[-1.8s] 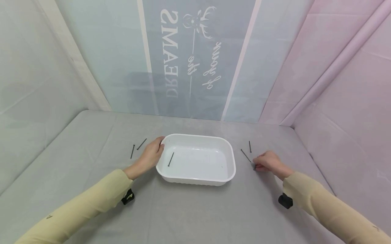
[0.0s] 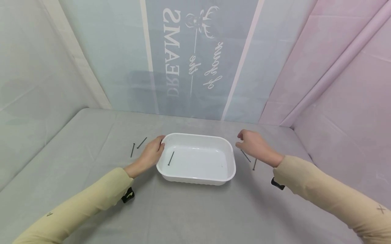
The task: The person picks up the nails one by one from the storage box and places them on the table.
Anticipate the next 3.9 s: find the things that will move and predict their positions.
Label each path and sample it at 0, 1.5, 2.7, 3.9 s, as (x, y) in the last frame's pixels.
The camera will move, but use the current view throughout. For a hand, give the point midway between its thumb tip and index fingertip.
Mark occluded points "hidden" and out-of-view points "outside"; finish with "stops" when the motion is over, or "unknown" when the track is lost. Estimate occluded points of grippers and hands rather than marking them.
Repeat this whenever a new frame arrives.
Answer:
right hand: (243, 141) (213, 141) (187, 149) (176, 159)

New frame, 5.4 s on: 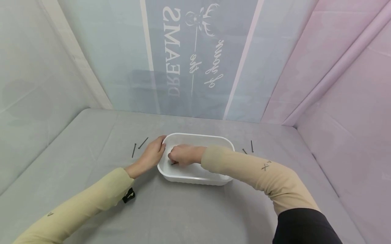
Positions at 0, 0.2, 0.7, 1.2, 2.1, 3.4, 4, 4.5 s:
dark metal nail: (174, 163) (175, 160) (179, 153) (184, 149) (195, 144) (221, 129) (229, 127) (234, 128)
right hand: (179, 164) (180, 161) (183, 154) (188, 149) (201, 144) (226, 131) (233, 129) (238, 129)

